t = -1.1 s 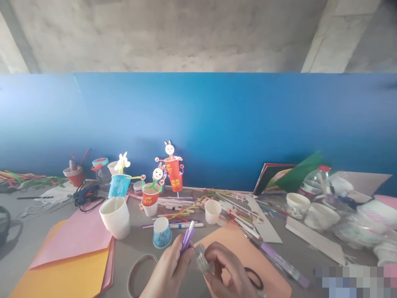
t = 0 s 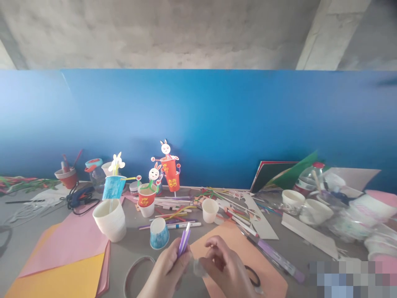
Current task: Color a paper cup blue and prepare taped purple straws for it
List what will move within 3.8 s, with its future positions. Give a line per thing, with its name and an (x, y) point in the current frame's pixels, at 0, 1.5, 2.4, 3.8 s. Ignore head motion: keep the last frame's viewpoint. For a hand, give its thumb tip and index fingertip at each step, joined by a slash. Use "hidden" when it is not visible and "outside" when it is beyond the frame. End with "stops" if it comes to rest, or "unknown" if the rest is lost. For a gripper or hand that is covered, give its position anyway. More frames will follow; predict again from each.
bundle of purple and white straws: (182, 248) (183, 262) (191, 258) (183, 255)
small clear tape roll: (200, 267) hidden (208, 287) (209, 293)
left hand: (194, 248)/(190, 260) (192, 245)/(195, 255) (197, 258)/(206, 271) (202, 263)/(192, 269)
right hand: (200, 257)/(203, 252) (219, 255)/(225, 270) (229, 280)/(225, 285) (207, 278)/(206, 274)

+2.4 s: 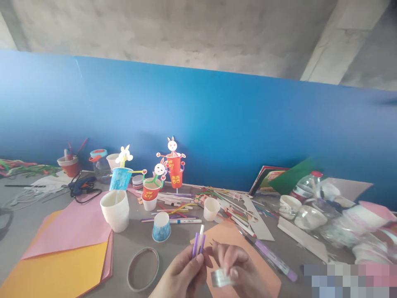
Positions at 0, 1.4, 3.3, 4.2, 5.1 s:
bundle of purple and white straws: (197, 252) (190, 249) (198, 260) stops
small clear tape roll: (222, 277) (215, 284) hidden (224, 258) (222, 258)
left hand: (205, 252)/(210, 265) (209, 257)/(198, 262) (209, 263)/(209, 279) (208, 261)/(208, 274) unknown
right hand: (235, 273)/(230, 278) (211, 271)/(211, 268) (209, 252)/(211, 272) (206, 249)/(212, 264) (206, 250)/(212, 253)

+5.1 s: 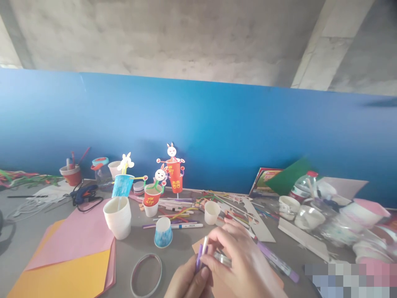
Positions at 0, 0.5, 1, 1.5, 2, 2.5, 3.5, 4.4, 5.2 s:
bundle of purple and white straws: (200, 262) (202, 266) (200, 266) (196, 269) (199, 269) (195, 265) (198, 266) (201, 270) (201, 270)
small clear tape roll: (222, 259) (223, 261) (217, 265) (210, 268) (210, 268) (212, 272) hidden (212, 284) (205, 294)
right hand: (207, 252)/(213, 254) (210, 261)/(214, 266) (209, 258)/(208, 258) (203, 259)/(202, 266) (204, 264)/(206, 266) (210, 256)/(203, 260) (203, 256)/(212, 264) (216, 261)/(205, 252) (217, 271)/(202, 286)

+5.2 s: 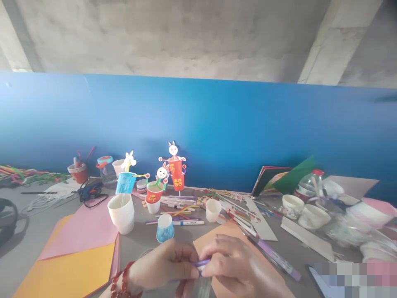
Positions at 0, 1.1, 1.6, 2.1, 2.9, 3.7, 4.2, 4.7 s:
bundle of purple and white straws: (200, 265) hidden (189, 249) (187, 245) (200, 256) (201, 260) (201, 263) (199, 279)
small clear tape roll: (203, 287) (204, 274) (201, 266) (204, 272) (207, 280) (209, 285) stops
left hand: (202, 273)/(194, 277) (198, 253)/(212, 244) (193, 245)/(203, 242) (191, 244)/(201, 237) (207, 262)/(209, 276) (209, 266)/(215, 273) unknown
right hand: (215, 266)/(201, 280) (213, 254)/(203, 262) (213, 243)/(206, 236) unknown

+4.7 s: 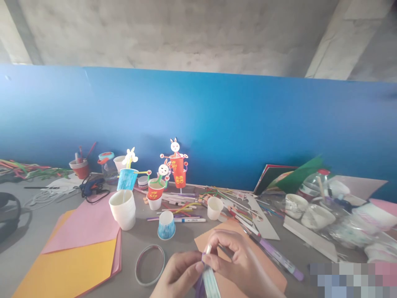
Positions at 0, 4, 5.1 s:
bundle of purple and white straws: (201, 277) hidden (190, 254)
small clear tape roll: (211, 284) (215, 266) (206, 256)
right hand: (203, 254)/(210, 263) (211, 257)/(209, 254) (208, 260)/(212, 263)

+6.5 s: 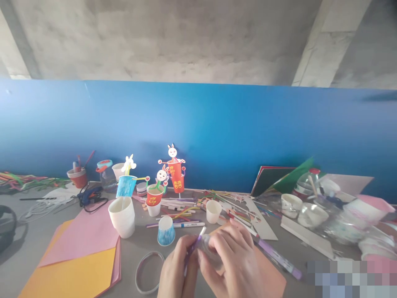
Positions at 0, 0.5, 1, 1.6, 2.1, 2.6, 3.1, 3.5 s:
bundle of purple and white straws: (191, 252) (188, 265) (188, 266) (191, 267) (196, 265) (199, 265) (195, 266) (195, 266)
left hand: (196, 251)/(200, 243) (196, 239)/(198, 246) (192, 239)/(196, 245) (196, 238)/(196, 246) (194, 236)/(195, 248) (200, 246)/(200, 247) (197, 244)/(196, 252) (201, 250)/(196, 251)
right hand: (207, 248)/(215, 261) (202, 254)/(208, 259) (202, 251)/(207, 262) (199, 251)/(206, 261) (205, 246)/(210, 258) (208, 246)/(213, 257) (208, 250)/(212, 255) (210, 253)/(214, 257)

